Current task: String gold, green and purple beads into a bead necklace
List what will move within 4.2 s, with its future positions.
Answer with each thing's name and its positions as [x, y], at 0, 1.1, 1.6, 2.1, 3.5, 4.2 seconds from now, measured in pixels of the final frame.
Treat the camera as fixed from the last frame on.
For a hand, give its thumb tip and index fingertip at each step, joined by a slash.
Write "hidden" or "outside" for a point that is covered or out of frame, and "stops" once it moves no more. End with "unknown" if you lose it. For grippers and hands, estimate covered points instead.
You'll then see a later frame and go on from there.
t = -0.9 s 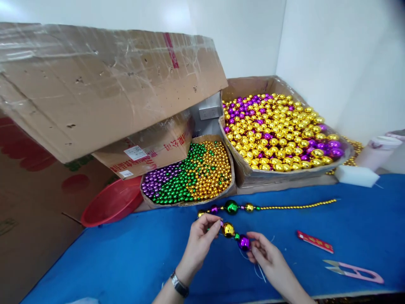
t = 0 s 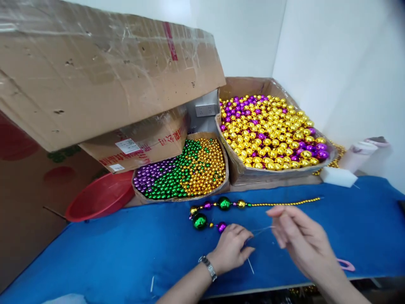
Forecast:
long beading needle: hidden [291, 189] [264, 195] [214, 233] [219, 258] [219, 256]
right hand: [279, 217]/[267, 215] [286, 213]/[277, 208] [266, 222]/[257, 215] [233, 260]/[223, 249] [229, 267]/[222, 265] [228, 266]/[221, 264]

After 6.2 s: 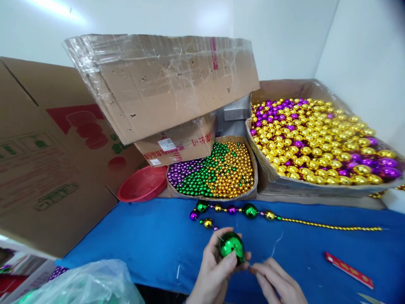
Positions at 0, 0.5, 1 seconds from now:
large green bead: [232, 249] [248, 238] [260, 230]
left hand: [238, 255]/[234, 233] [220, 183]/[219, 181] [229, 181]/[231, 180]

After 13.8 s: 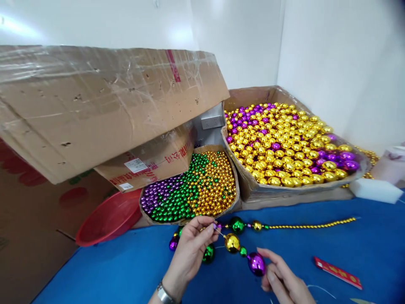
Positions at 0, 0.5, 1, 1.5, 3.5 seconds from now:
bead necklace strand: [236, 225] [236, 225] [259, 228] [237, 226] [237, 226]
long beading needle: [223, 236] [241, 251] [262, 242] [369, 200] hidden
medium purple bead: [256, 264] [259, 274] [262, 295] hidden hidden
small green bead: [244, 252] [253, 274] outside hidden hidden
medium gold bead: [232, 243] [246, 258] outside hidden [206, 269]
small purple bead: [215, 226] [240, 249] [277, 288] [269, 283] [219, 272]
left hand: [213, 226]/[213, 222] [238, 245]/[239, 247] [258, 232]/[261, 225] [271, 288]/[269, 281] [167, 251]/[172, 246]
right hand: [268, 267]/[258, 251] [268, 277]/[256, 255] [277, 263]/[264, 259] [360, 242]/[346, 235] unknown

